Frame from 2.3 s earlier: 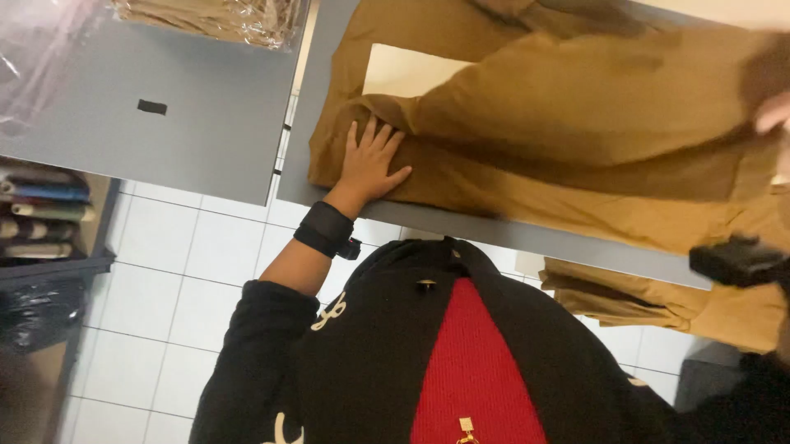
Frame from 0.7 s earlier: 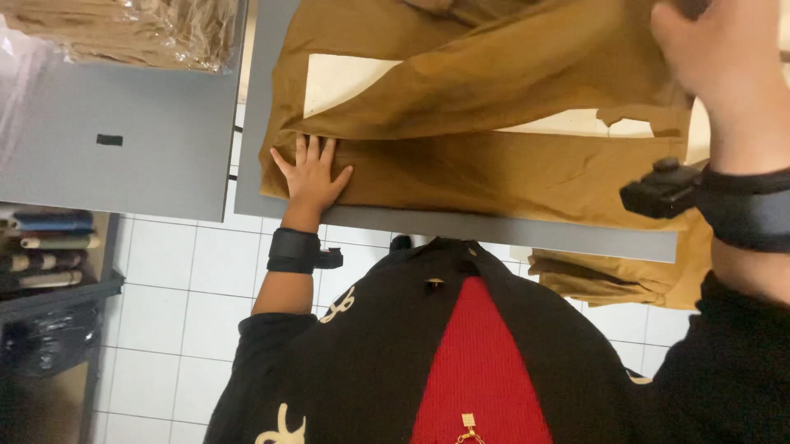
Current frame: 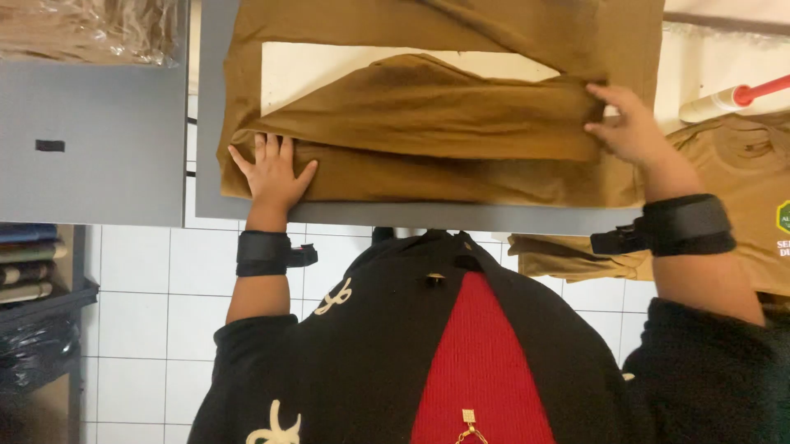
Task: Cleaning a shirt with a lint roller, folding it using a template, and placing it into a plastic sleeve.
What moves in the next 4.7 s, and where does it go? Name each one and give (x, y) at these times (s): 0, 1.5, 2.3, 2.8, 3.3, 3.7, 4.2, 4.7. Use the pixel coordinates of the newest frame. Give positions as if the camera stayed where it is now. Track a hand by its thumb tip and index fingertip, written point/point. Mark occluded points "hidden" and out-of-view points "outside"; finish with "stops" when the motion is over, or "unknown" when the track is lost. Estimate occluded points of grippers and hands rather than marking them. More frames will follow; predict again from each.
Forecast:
brown long-sleeved shirt: (438, 105) (470, 123) stops
lint roller with red handle: (738, 96) (764, 99) (490, 182) (660, 219) (559, 234) (662, 222) (680, 183) (735, 128)
left hand: (314, 165)/(283, 134) (303, 179)/(276, 153) (347, 172)/(336, 129) (353, 182)/(343, 142) (353, 182)/(345, 141) (349, 184)/(339, 144) (353, 184)/(343, 144) (355, 180)/(347, 138)
right hand: (586, 128)/(589, 89) (747, 118)/(760, 86) (494, 217)/(501, 192) (625, 238)/(639, 222) (545, 263)/(551, 257) (626, 250)/(631, 241) (651, 209)/(658, 200) (743, 133)/(750, 130)

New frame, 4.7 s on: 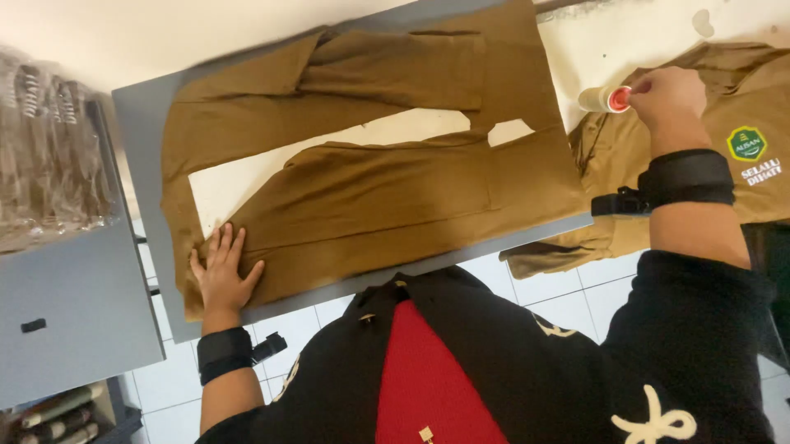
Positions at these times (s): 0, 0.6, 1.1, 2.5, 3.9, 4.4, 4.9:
lint roller with red handle: (617, 99) (621, 63) (608, 35) stops
left hand: (262, 263)/(241, 228) (229, 206)/(220, 181) (347, 32)/(360, 7) (288, 330)/(293, 315) (262, 206)/(243, 183) (280, 211)/(264, 184) (280, 211)/(263, 182)
right hand: (631, 99)/(638, 93) (639, 49)/(656, 19) (532, 29)/(522, 2) (524, 165)/(530, 137) (549, 134)/(543, 104) (538, 134)/(524, 116) (543, 128)/(538, 123)

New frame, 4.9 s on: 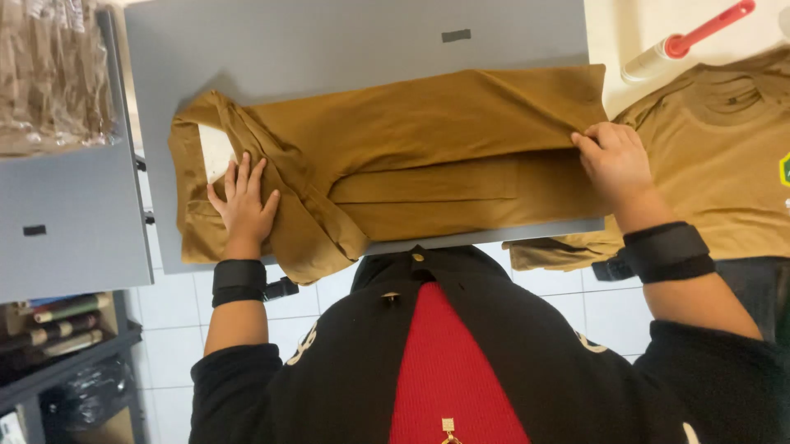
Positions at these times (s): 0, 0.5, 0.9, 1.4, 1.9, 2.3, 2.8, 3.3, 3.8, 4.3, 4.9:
brown long-sleeved shirt: (395, 160) (394, 154) (392, 163) (354, 161) (351, 160) (370, 137) (354, 142) (365, 134) (374, 143) (368, 127) (367, 117)
left hand: (279, 193)/(263, 160) (279, 190)/(261, 158) (275, 194)/(257, 162) (242, 199)/(223, 168) (157, 127)/(188, 105) (196, 94)/(208, 95) (207, 90)/(217, 94) (210, 145)/(223, 146) (242, 211)/(244, 212) (186, 189)/(191, 175) (187, 61)/(197, 63)
right hand: (577, 149)/(573, 142) (610, 79)/(617, 81) (598, 62)/(613, 59) (510, 207)/(503, 171) (394, 242)/(389, 220) (307, 243)/(313, 227) (262, 304)/(270, 289) (328, 258)/(309, 237) (330, 250)/(334, 238) (326, 235)/(332, 220) (318, 283)/(323, 268)

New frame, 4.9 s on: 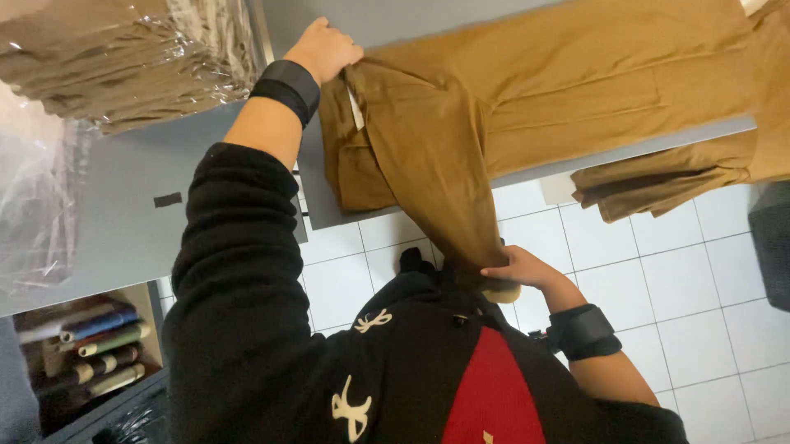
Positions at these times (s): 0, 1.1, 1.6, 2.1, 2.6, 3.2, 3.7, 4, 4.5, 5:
brown long-sleeved shirt: (525, 99) (515, 101) (523, 130) (528, 125) (529, 126) (521, 133) (522, 131) (525, 131) (515, 134) (518, 145)
left hand: (342, 60)/(352, 61) (381, 168)/(409, 146) (411, 203)/(448, 188) (391, 194)/(414, 173) (398, 220)/(405, 206) (403, 214)/(397, 181) (411, 208)/(360, 181) (411, 207)/(369, 176) (402, 206)/(368, 176) (402, 177)/(383, 143)
right hand: (485, 273)/(479, 259) (563, 331)/(560, 310) (577, 314)/(564, 300) (578, 312)/(601, 307) (614, 263)/(624, 247) (645, 115)/(655, 116) (664, 60)/(673, 54) (711, 41)/(716, 22) (663, 121)/(658, 97) (640, 139)/(641, 108)

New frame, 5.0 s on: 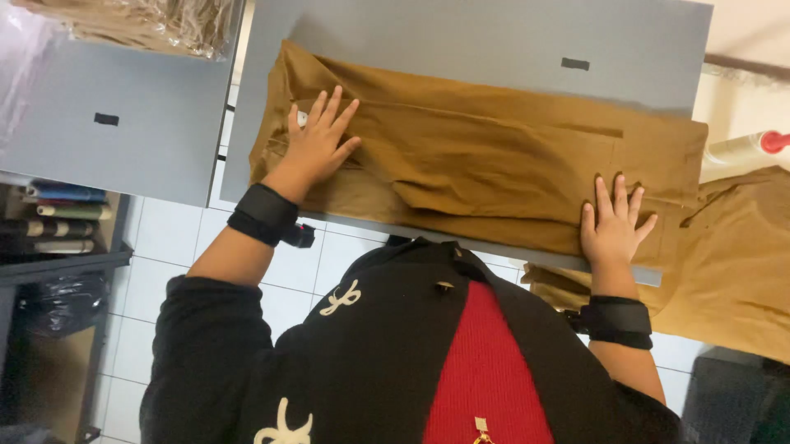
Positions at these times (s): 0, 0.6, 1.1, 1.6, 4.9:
brown long-sleeved shirt: (475, 160) (484, 159) (474, 158) (462, 147) (532, 176)
white cardboard folding template: (301, 118) (301, 118) (301, 118) (301, 118) (91, 77)
left hand: (357, 141)/(352, 101) (317, 130)/(300, 97) (290, 80)/(285, 52) (265, 71)/(247, 63) (177, 154)/(167, 121)
right hand: (587, 206)/(600, 179) (591, 206)/(608, 178) (617, 141)/(627, 112) (626, 162)/(646, 144) (642, 203)/(669, 189)

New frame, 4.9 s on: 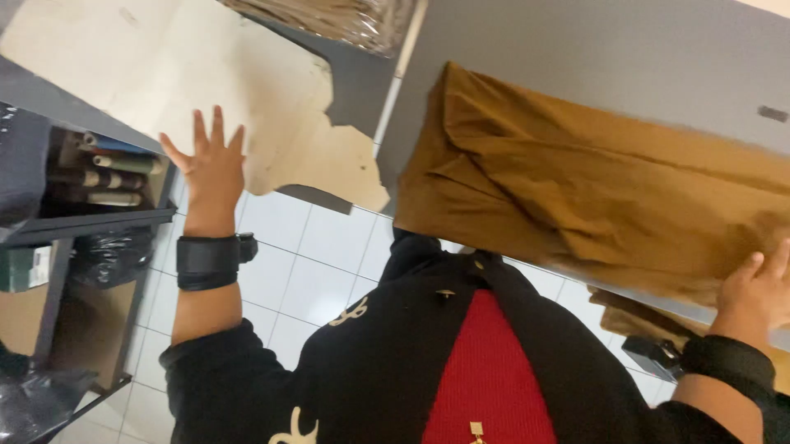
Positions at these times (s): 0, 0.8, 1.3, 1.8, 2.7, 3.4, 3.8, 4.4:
brown long-sleeved shirt: (605, 197) (517, 164) (533, 174) (568, 198) (514, 179) (526, 179) (514, 161) (506, 158)
white cardboard folding template: (197, 92) (205, 120) stops
left hand: (259, 167)/(252, 130) (429, 194)/(418, 160) (487, 243)/(503, 219) (466, 222)/(482, 202) (464, 227)/(476, 204) (468, 211)/(476, 193) (500, 237)/(514, 232) (487, 235)/(499, 225)
right hand: (758, 254)/(789, 242) (745, 222)/(752, 231) (764, 252)/(769, 271) outside (620, 254)/(646, 225) (638, 250)/(645, 230) (685, 132)/(687, 120) (658, 140)/(691, 128)

